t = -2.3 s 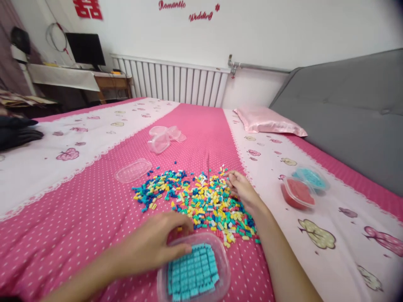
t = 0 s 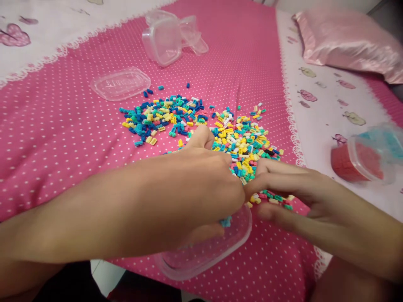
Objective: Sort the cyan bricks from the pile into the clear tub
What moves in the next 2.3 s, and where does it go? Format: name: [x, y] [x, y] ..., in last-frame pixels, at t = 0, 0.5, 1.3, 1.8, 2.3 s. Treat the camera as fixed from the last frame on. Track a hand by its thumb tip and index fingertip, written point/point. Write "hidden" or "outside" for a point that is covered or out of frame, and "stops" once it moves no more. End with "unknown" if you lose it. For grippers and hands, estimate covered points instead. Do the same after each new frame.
left hand: [217, 209]/[203, 212] [220, 193]/[195, 195] [190, 260]/[204, 241] [185, 232]/[187, 233] [186, 232]/[186, 232]
right hand: [249, 205]/[241, 207] [233, 207]/[224, 211] [233, 215]/[236, 230] [227, 210]/[227, 227] [226, 219]/[221, 230]

